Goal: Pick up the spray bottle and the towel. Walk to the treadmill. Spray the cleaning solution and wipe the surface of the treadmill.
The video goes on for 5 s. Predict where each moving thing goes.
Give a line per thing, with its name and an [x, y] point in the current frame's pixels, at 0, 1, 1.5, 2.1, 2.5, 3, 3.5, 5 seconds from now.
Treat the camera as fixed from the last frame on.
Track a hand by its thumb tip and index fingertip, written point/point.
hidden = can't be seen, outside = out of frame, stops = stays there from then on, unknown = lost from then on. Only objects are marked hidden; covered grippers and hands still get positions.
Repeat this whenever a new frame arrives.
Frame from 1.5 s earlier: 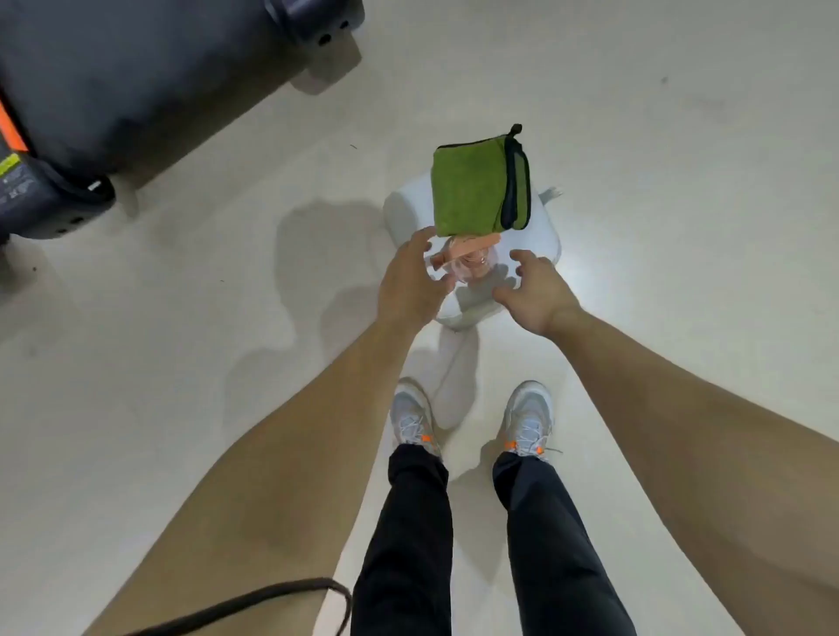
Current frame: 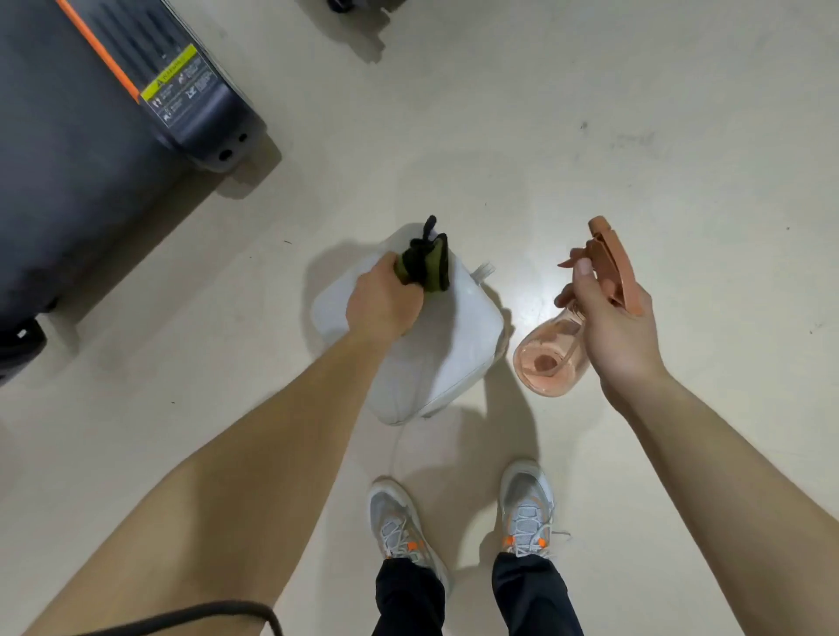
pink translucent spray bottle: [572, 328] hidden hidden hidden hidden hidden outside outside
green towel with black trim: [423, 261] hidden hidden hidden hidden hidden outside outside

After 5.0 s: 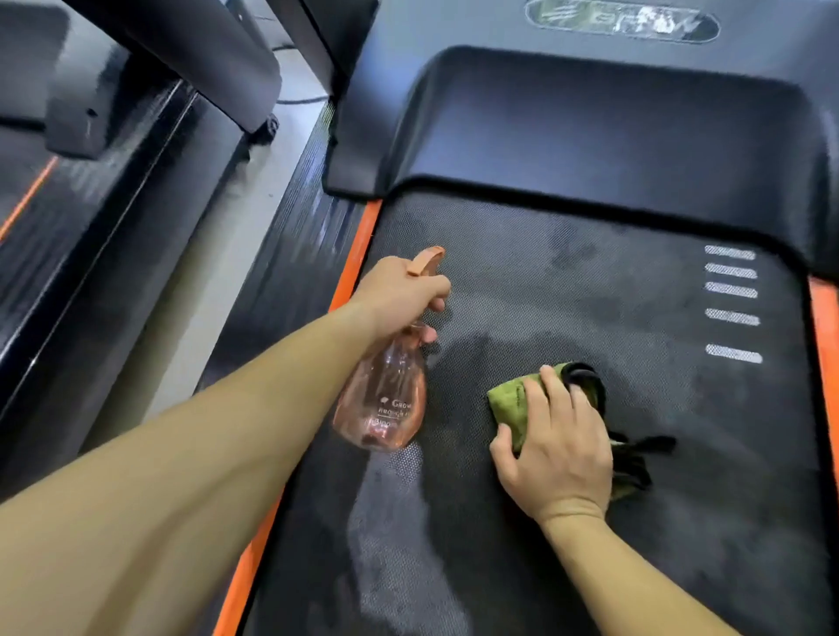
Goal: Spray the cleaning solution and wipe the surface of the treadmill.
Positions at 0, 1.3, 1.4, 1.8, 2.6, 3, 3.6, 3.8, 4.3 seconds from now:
pink translucent spray bottle: [393, 367] [332, 381] [329, 385] [323, 399] [484, 378] [424, 389] [436, 359] [447, 362] [510, 365]
green towel with black trim: [551, 409] [430, 277] [412, 351] [440, 290] [638, 401] [569, 377] [561, 270] [567, 335] [671, 346]
left hand: [443, 293]/[441, 301] [386, 287]/[391, 280] [385, 293]/[388, 296] [391, 306]/[388, 312] [572, 332]/[559, 336] [521, 333]/[488, 342] [507, 294]/[498, 303] [524, 301]/[513, 309] [608, 311]/[576, 326]
right hand: [509, 425]/[537, 385] [412, 318]/[411, 280] [409, 406]/[389, 361] [432, 333]/[422, 292] [622, 455]/[621, 391] [571, 432]/[551, 368] [547, 297]/[545, 263] [554, 382]/[547, 332] [645, 382]/[650, 336]

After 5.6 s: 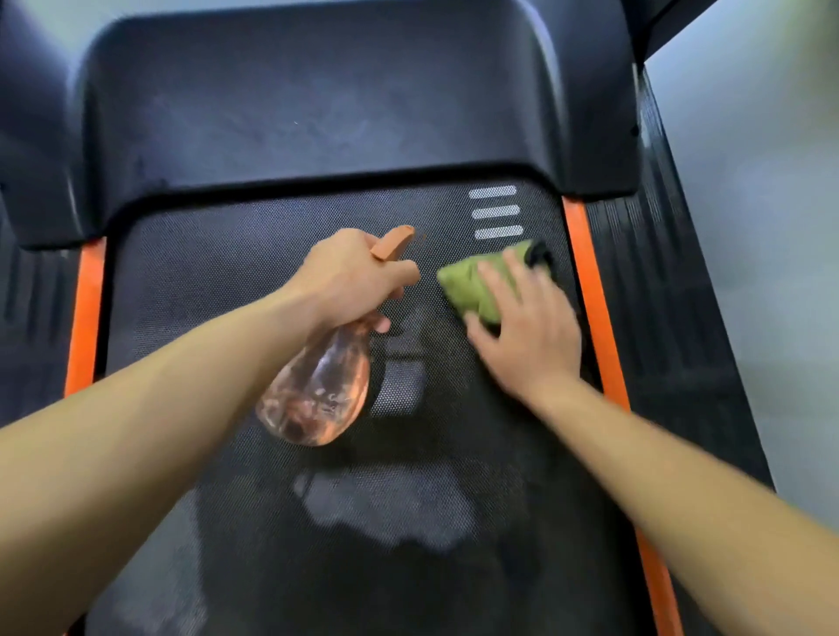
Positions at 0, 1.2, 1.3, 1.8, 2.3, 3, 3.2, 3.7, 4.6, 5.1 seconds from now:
pink translucent spray bottle: [332, 361] [264, 425] [273, 430] [350, 534] [349, 631] [319, 630] [318, 609] [315, 549] outside outside
green towel with black trim: [496, 281] [475, 301] [441, 382] [482, 566] [498, 615] [516, 397] [486, 559] [494, 493] [386, 373] outside
left hand: [415, 271]/[403, 289] [358, 353]/[347, 366] [377, 367]/[366, 381] [461, 487]/[449, 490] [478, 587]/[459, 579] [433, 565]/[420, 538] [435, 546]/[416, 536] [414, 476]/[401, 488] outside/[203, 599] outside
right hand: [471, 314]/[484, 264] [449, 346]/[461, 294] [437, 437]/[425, 376] [443, 616]/[475, 548] outside/[490, 602] [485, 432]/[511, 377] [454, 613]/[475, 545] [457, 537]/[487, 477] [368, 412]/[380, 362] outside/[256, 626]

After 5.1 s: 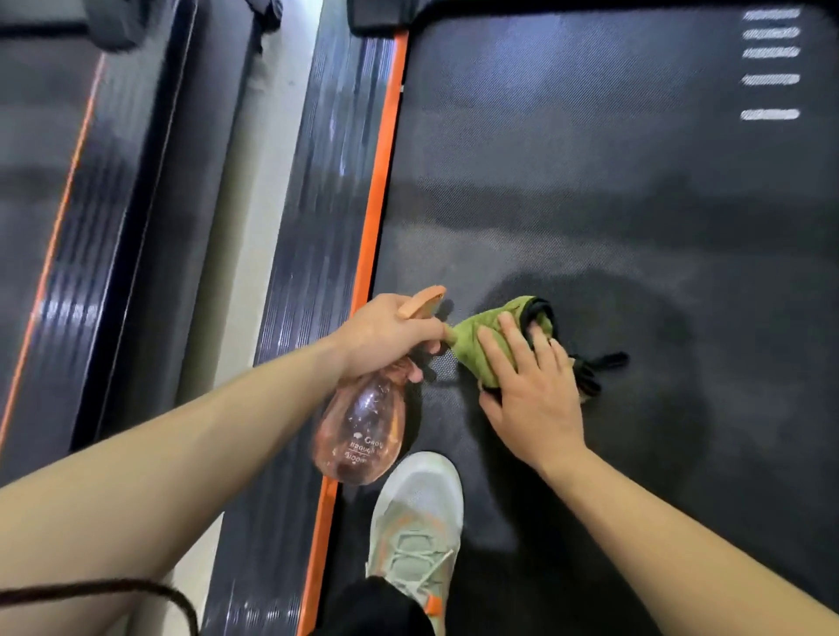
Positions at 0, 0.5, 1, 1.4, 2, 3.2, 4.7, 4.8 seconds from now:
pink translucent spray bottle: [371, 404] [330, 425] [338, 387] [329, 383] [365, 388] [447, 369] [569, 422] [585, 434]
green towel with black trim: [505, 341] [482, 383] [456, 227] [414, 315] [487, 360] [595, 312] [619, 516] [623, 519]
left hand: [451, 339]/[427, 344] [400, 346]/[388, 357] [389, 298]/[386, 310] [370, 298]/[369, 308] [437, 314]/[422, 327] [535, 314]/[516, 318] [677, 442]/[653, 434] [700, 464]/[670, 448]
right hand: [486, 391]/[490, 333] [463, 435]/[471, 374] [436, 265]/[448, 222] [430, 363]/[404, 317] [501, 419]/[476, 356] [552, 355]/[573, 301] [578, 558]/[621, 503] [574, 557]/[627, 506]

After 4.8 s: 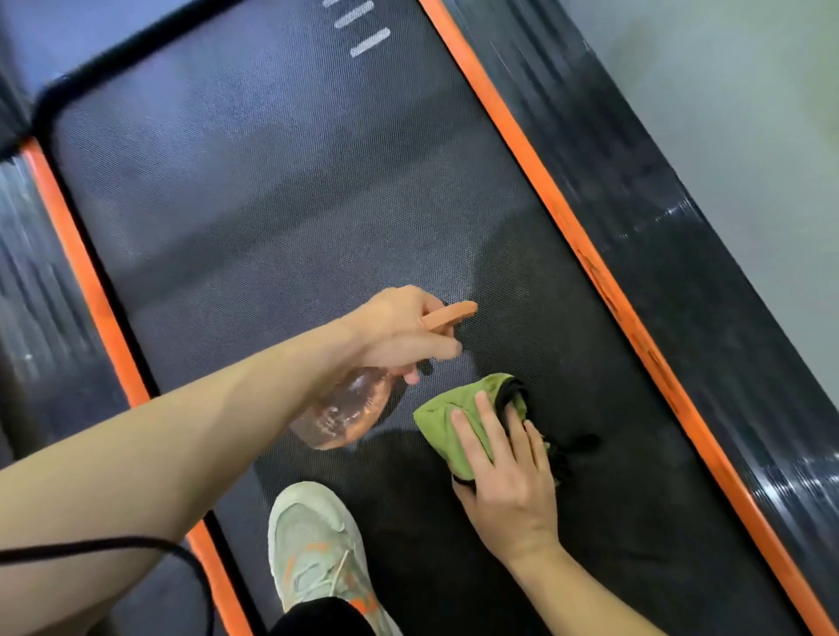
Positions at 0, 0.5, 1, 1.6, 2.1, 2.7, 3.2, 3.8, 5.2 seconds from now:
pink translucent spray bottle: [361, 388] [357, 371] [305, 377] [245, 406] [117, 547] [192, 633] [257, 609] outside outside
green towel with black trim: [475, 421] [499, 288] [442, 371] [387, 298] [300, 393] [375, 398] [374, 399] [429, 489] outside
left hand: [454, 350]/[435, 352] [438, 309]/[426, 314] [374, 300]/[367, 312] [307, 323]/[304, 329] [143, 424]/[141, 415] [206, 520]/[212, 512] [256, 508]/[256, 509] [287, 549]/[290, 550] outside
right hand: [462, 478]/[465, 410] [475, 324]/[498, 273] [457, 418]/[430, 363] [401, 348]/[379, 297] [324, 447]/[285, 403] [366, 449]/[355, 386] [370, 447]/[357, 389] [417, 541]/[419, 477] outside

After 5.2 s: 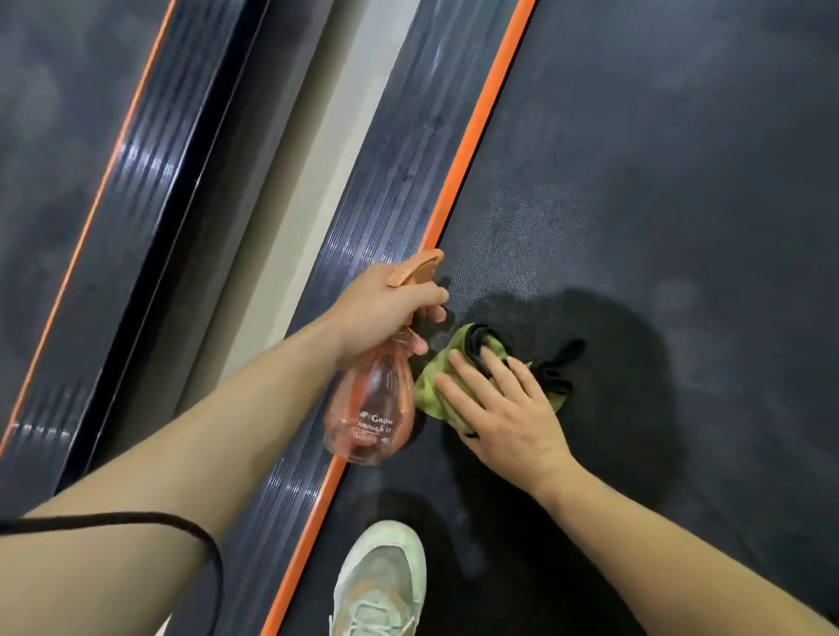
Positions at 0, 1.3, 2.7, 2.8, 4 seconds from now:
pink translucent spray bottle: [378, 380] [344, 439] [512, 382] [518, 389] [466, 436]
green towel with black trim: [467, 378] [475, 281] [636, 474] [685, 488] [713, 369]
left hand: [443, 295]/[442, 296] [379, 348]/[382, 347] [621, 378]/[592, 372] [620, 386]/[607, 377] [572, 406]/[550, 402]
right hand: [466, 419]/[446, 372] [443, 326]/[459, 270] [596, 493]/[643, 457] [638, 498]/[696, 475] [664, 384]/[707, 353]

